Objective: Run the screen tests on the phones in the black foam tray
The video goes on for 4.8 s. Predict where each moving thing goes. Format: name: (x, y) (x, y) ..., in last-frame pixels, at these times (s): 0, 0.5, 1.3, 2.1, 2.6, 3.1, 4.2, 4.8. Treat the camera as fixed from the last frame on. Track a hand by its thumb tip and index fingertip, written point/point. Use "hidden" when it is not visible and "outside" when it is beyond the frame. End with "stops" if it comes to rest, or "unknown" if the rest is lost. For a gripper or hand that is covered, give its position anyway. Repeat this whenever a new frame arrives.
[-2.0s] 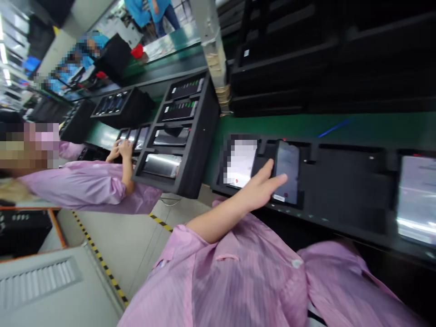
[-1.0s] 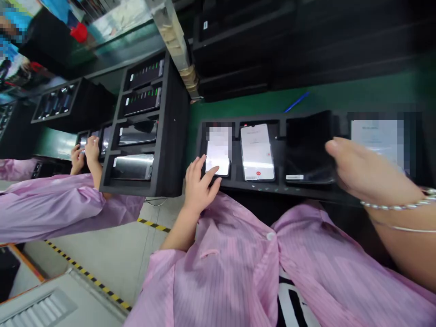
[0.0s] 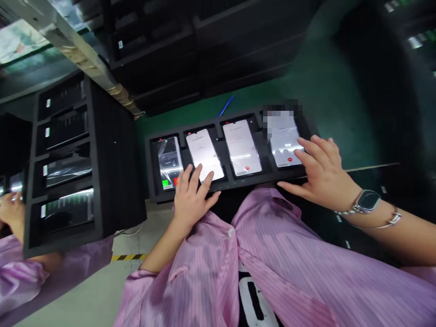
left hand: (219, 190)/(214, 173) (175, 196)/(165, 182) (200, 194)/(194, 179) (210, 172)/(200, 161) (213, 198)/(200, 173) (205, 156)/(194, 138) (218, 192)/(212, 176) (218, 192)/(212, 176)
right hand: (276, 182)/(289, 151) (283, 190)/(293, 152) (269, 180)/(289, 148) (252, 167)/(252, 145) (261, 190)/(256, 164) (245, 145)/(250, 124) (237, 181)/(242, 168) (238, 179)/(241, 168)

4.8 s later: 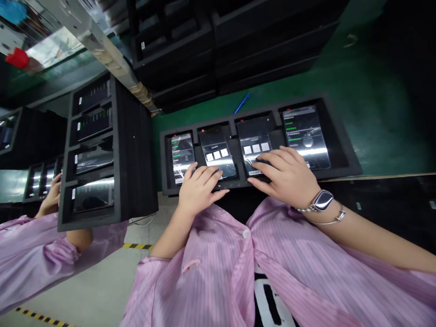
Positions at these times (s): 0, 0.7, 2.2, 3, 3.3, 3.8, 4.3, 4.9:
left hand: (228, 189)/(222, 173) (228, 189)/(222, 174) (213, 171)/(197, 148) (189, 177)/(173, 162) (190, 174)/(175, 159) (202, 189)/(189, 176) stops
right hand: (249, 177)/(253, 166) (250, 177)/(255, 166) (271, 172)/(272, 148) (298, 170)/(306, 149) (297, 165)/(305, 147) (299, 163)/(300, 159) stops

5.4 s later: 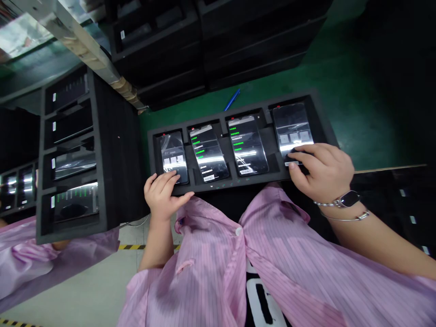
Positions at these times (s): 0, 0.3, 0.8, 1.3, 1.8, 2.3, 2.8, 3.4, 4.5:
left hand: (194, 190)/(180, 178) (191, 188)/(180, 178) (180, 170)/(168, 156) (210, 177)/(202, 163) (195, 177)/(185, 160) (178, 182)/(166, 167) (225, 156)/(205, 135) (203, 154)/(193, 140) (179, 160)/(174, 155)
right hand: (291, 162)/(290, 157) (291, 163)/(290, 157) (289, 155)/(288, 140) (252, 178)/(249, 162) (262, 173)/(260, 156) (298, 169)/(301, 143) (235, 152)/(237, 138) (260, 139)/(260, 135) (281, 140)/(284, 130)

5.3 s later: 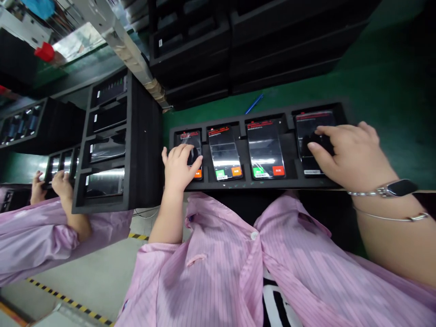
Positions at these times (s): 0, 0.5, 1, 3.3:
left hand: (198, 156)/(193, 147) (210, 186)/(198, 169) (191, 184)/(183, 172) (201, 146)/(188, 126)
right hand: (313, 144)/(314, 128) (260, 190)/(262, 168) (301, 189)/(319, 157) unknown

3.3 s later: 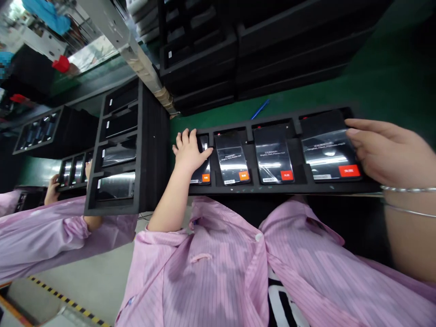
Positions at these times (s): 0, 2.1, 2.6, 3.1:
black smartphone: (200, 159) (190, 159) (180, 157) (168, 155)
left hand: (209, 150)/(196, 130) (191, 142)/(183, 132) unknown

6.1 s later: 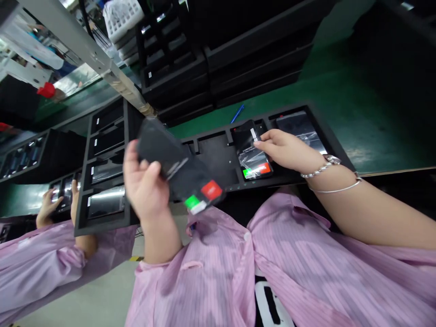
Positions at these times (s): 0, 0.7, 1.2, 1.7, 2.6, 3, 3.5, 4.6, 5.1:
right hand: (250, 144)/(259, 144) (254, 189)/(250, 168) (293, 186)/(305, 156) (279, 185)/(281, 156) (245, 175)/(246, 152) (249, 173)/(251, 149) (298, 159)/(305, 137) (236, 109)/(239, 110) (278, 93)/(271, 86)

